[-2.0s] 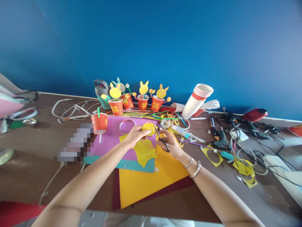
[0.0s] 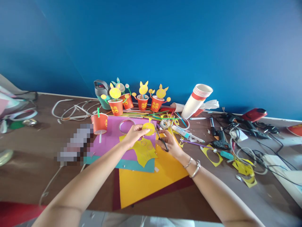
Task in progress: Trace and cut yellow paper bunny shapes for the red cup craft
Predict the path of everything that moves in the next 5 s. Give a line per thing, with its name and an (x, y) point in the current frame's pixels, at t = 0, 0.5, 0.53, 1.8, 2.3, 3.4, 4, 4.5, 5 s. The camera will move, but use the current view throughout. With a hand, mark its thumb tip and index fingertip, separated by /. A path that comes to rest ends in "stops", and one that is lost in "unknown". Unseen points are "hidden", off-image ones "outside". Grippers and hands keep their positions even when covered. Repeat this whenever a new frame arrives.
black-handled scissors: (161, 139) (161, 139) (161, 139) (166, 135) (164, 135) (174, 129) (164, 135) (165, 143) (159, 142)
jagged yellow paper piece: (143, 151) (144, 151) (144, 151) (144, 151) (145, 152) (153, 125) (139, 116) (141, 118) (142, 119)
yellow paper circle: (149, 129) (149, 129) (149, 129) (154, 135) (157, 136) stops
left hand: (151, 130)/(151, 132) (151, 130)/(152, 132) (151, 130)/(152, 132) (151, 138)/(152, 139) (141, 144)/(146, 139) (149, 127)/(143, 132) (142, 121)/(136, 127) (144, 123)/(138, 128) (144, 125)/(139, 129)
right hand: (156, 143)/(158, 134) (155, 143)/(158, 135) (155, 143)/(158, 135) (158, 138)/(161, 130) (165, 138)/(163, 131) (167, 130)/(170, 127) (159, 137)/(162, 133) (161, 147)/(165, 139) (157, 144)/(156, 141)

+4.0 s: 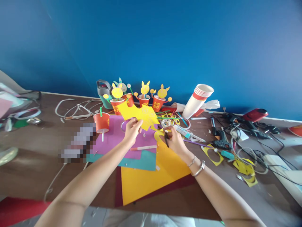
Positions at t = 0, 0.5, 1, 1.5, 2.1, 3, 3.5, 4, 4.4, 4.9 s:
black-handled scissors: (165, 134) (166, 142) (160, 141) (164, 141) (168, 140) (168, 140) hidden hidden hidden hidden
jagged yellow paper piece: (141, 115) (142, 117) (143, 118) (139, 116) (145, 130) (150, 134) (154, 137) (153, 138) stops
pale pink pen with orange tip: (143, 148) (143, 148) (143, 148) (162, 132) (164, 128) (162, 129) (166, 130) (162, 128) stops
left hand: (144, 120)/(138, 126) (146, 123)/(140, 128) (146, 124)/(141, 128) (141, 121)/(135, 127) (145, 136)/(141, 138) (149, 150)/(152, 145) (155, 133)/(159, 129) (151, 131)/(157, 123) (156, 136)/(158, 135) (150, 130)/(150, 128)
right hand: (160, 136)/(163, 132) (162, 146)/(166, 138) (158, 143)/(157, 140) (166, 135)/(165, 136) (171, 133)/(170, 132) (167, 131)/(167, 134) (166, 130)/(166, 135) (167, 134)/(160, 133) (162, 133)/(160, 131) (165, 130)/(160, 130)

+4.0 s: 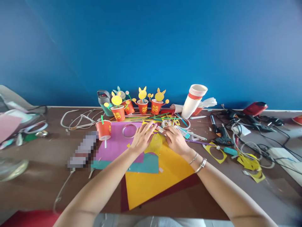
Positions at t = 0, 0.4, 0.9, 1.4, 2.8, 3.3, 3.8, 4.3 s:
white pen with purple end: hidden (168, 136) (169, 134) (165, 141) (165, 145) stops
left hand: (151, 134)/(156, 126) (156, 138)/(158, 138) (150, 134)/(151, 132) (151, 140)/(153, 137) stops
right hand: (167, 136)/(161, 135) (161, 135)/(160, 133) (164, 131)/(160, 132) (158, 139)/(156, 138) (157, 145)/(162, 148) (156, 145)/(161, 148) stops

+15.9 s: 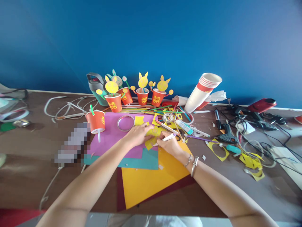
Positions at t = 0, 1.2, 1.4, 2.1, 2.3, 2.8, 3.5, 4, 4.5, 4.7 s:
jagged yellow paper piece: (153, 136) (153, 135) (153, 136) (146, 127) (146, 127) (146, 127) (157, 142) stops
white pen with purple end: (166, 139) (167, 138) (172, 134) (169, 145) (171, 149) (176, 123) hidden hidden hidden hidden
left hand: (152, 136)/(153, 128) (152, 136)/(153, 128) (154, 130)/(154, 126) (160, 136)/(165, 125) (160, 136)/(165, 123) (149, 131)/(147, 121) (151, 138)/(148, 129) (151, 141)/(150, 131) stops
right hand: (158, 139)/(162, 141) (158, 138)/(164, 141) (165, 130)/(169, 135) (159, 142)/(160, 144) (159, 143)/(161, 147) (176, 124)/(169, 121) (178, 134)/(172, 131) (177, 137)/(171, 131) (173, 139)/(171, 134) (170, 141)/(169, 134)

